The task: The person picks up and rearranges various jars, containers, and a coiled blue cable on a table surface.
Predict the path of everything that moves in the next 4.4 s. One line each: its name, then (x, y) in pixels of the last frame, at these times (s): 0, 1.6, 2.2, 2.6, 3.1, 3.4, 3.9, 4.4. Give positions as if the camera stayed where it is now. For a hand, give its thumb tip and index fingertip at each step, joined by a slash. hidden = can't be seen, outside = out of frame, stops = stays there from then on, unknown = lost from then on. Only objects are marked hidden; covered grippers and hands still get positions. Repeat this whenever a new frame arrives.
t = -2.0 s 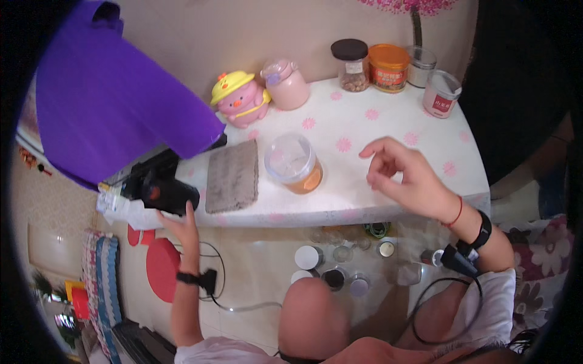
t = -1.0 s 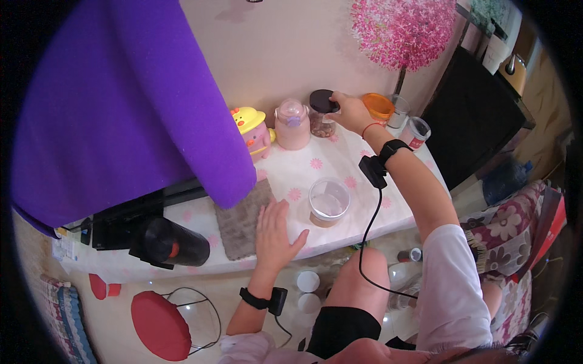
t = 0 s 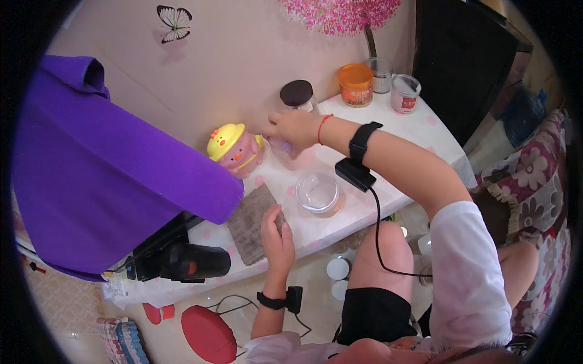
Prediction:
pink kids' bottle: (291, 150) (340, 143) (284, 94) hidden hidden hidden (215, 151) (215, 151)
pink piggy bank with yellow hat: (236, 150) (269, 147) (272, 150) (261, 152) (265, 154) (267, 155) (267, 149) (251, 142)
left hand: (289, 223)/(280, 206) (270, 133)/(237, 125) (284, 150)/(243, 141) (291, 152)/(248, 141) (280, 154)/(241, 143) (282, 156)/(241, 140) (270, 158)/(250, 140) (269, 151)/(237, 136)
right hand: (292, 151)/(267, 131) (336, 142)/(314, 119) (295, 107)/(276, 74) (213, 142)/(196, 125) (213, 163)/(214, 152) (222, 134)/(224, 124) (286, 149)/(260, 119) (270, 147)/(242, 115)

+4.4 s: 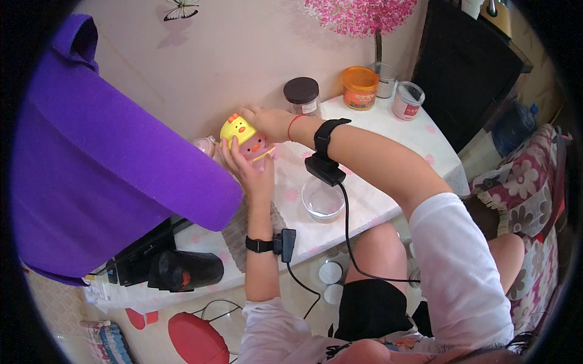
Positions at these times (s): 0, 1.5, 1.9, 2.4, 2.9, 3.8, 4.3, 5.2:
nut jar with dark lid: (303, 97) (303, 97) (295, 106) (280, 114) stops
orange tub: (360, 88) (360, 88) (360, 88) (357, 92) (331, 96) (315, 106) stops
clear jar with white label: (384, 80) (384, 80) (384, 80) (384, 80) (384, 80) (375, 83) (342, 91) (347, 97)
clear jar with red label: (407, 100) (407, 100) (407, 100) (407, 100) (407, 100) (407, 100) (407, 100) (370, 84)
left hand: (266, 151)/(235, 134) (267, 158)/(229, 143) (274, 153)/(249, 129) (272, 155)/(244, 134) (269, 154)/(240, 136) (269, 152)/(232, 138) (265, 155)/(231, 141) (266, 158)/(237, 139)
right hand: (267, 147)/(238, 111) (255, 134)/(234, 103) (295, 108)/(300, 79) (323, 78)/(327, 54) (342, 99)/(334, 78) (380, 78)/(382, 70) (343, 96)/(345, 79) (371, 92)/(370, 67)

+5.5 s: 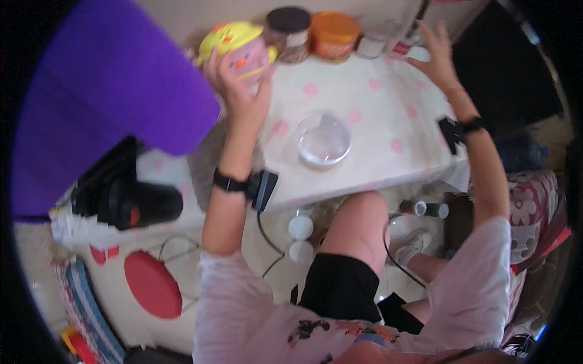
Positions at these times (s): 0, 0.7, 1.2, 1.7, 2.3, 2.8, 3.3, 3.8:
pink piggy bank with yellow hat: (239, 55) (227, 70) stops
green-label jar with white lid: (301, 227) (301, 227) (297, 229) (287, 255) (364, 233) (377, 221) (424, 169) (446, 163)
orange-label jar with white lid: (301, 251) (301, 251) hidden hidden hidden (283, 256) (381, 247) (423, 132)
left hand: (261, 81)/(222, 63) (264, 211)/(263, 197) (306, 236)/(284, 215) (287, 261)/(259, 234) (298, 250)/(294, 229) (290, 260)/(279, 238) (353, 263)/(359, 214) (410, 139)/(427, 103)
right hand: (393, 52)/(403, 20) (445, 200)/(452, 180) (422, 202)/(425, 184) (393, 228)/(394, 204) (358, 253)/(377, 189) (370, 242)/(393, 180) (408, 185)/(452, 145) (442, 163)/(474, 156)

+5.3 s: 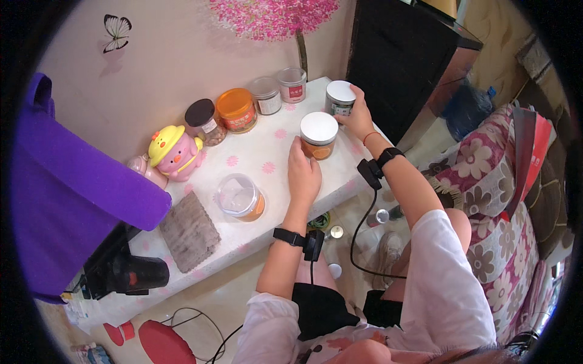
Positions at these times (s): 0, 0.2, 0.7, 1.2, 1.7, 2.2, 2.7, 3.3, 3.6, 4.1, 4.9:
clear-lidded tub with orange label: (240, 197) (240, 197) (240, 197) (240, 197) (240, 197) (240, 197) (240, 197) (240, 197) (241, 195) (322, 99) (321, 77)
green-label jar with white lid: (341, 100) (330, 90) (317, 76) (313, 75) (313, 75) (277, 48) (225, 86) (220, 88) stops
orange-label jar with white lid: (319, 136) (318, 136) (318, 136) (318, 136) (318, 136) (318, 136) (318, 136) (315, 133) (315, 135) (367, 71) (362, 49)
left hand: (309, 155)/(294, 135) (310, 156)/(294, 136) (311, 157)/(296, 138) (309, 158)/(292, 139) (304, 161)/(287, 144) (307, 162)/(290, 143) (311, 161)/(296, 142) (294, 184)/(285, 173) (257, 197)/(211, 201) (331, 117)/(306, 96) (343, 107)/(335, 91)
right hand: (334, 116)/(353, 84) (326, 105)/(342, 72) (312, 89)/(327, 57) (307, 86)/(321, 56) (309, 87)/(318, 59) (282, 63)/(290, 23) (225, 103)/(225, 65) (327, 138)/(303, 106) (320, 148)/(300, 114) (355, 81)/(359, 57) (336, 55)/(351, 32)

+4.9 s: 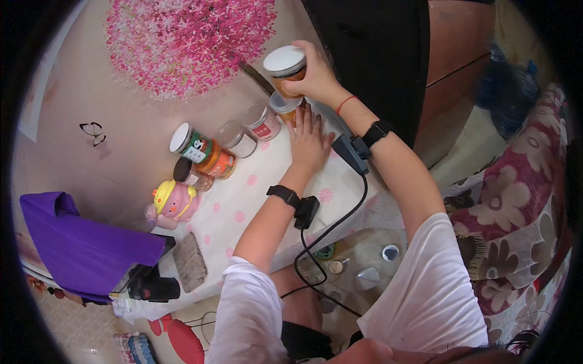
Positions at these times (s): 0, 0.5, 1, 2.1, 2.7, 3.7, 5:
orange-label jar with white lid: (288, 72) (264, 83) (261, 86) (253, 112) stops
clear jar of dark tea leaves: hidden hidden hidden hidden hidden (296, 301) (249, 291)
left hand: (328, 132)/(318, 114) (322, 143)/(308, 118) (322, 130)/(307, 114) (337, 121)/(319, 110) (322, 126)/(311, 119) (299, 304)/(298, 293) (246, 309)/(228, 271)
right hand: (290, 77)/(300, 40) (268, 94)/(278, 58) (276, 106)/(290, 78) (293, 97)/(302, 74) (301, 116)/(303, 90) unknown

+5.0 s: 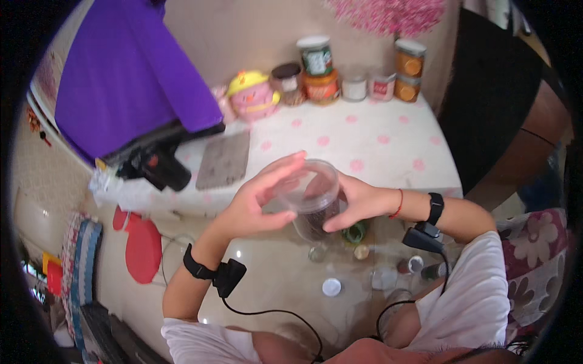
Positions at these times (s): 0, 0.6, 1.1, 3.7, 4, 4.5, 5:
clear jar of dark tea leaves: (314, 198) (347, 115) (358, 43) hidden hidden hidden (356, 47)
slim jar with silver lid: (332, 286) (332, 286) (332, 286) (332, 286) (334, 273) (354, 223) (338, 131)
left hand: (295, 219)/(312, 157) (354, 111)/(326, 75) (322, 108)/(319, 93) (327, 228)/(332, 223) (323, 282)/(344, 268) (328, 239)/(348, 210) (325, 126)/(323, 97)
right hand: (334, 227)/(302, 177) (353, 130)/(362, 84) (357, 47)/(381, 20) unknown

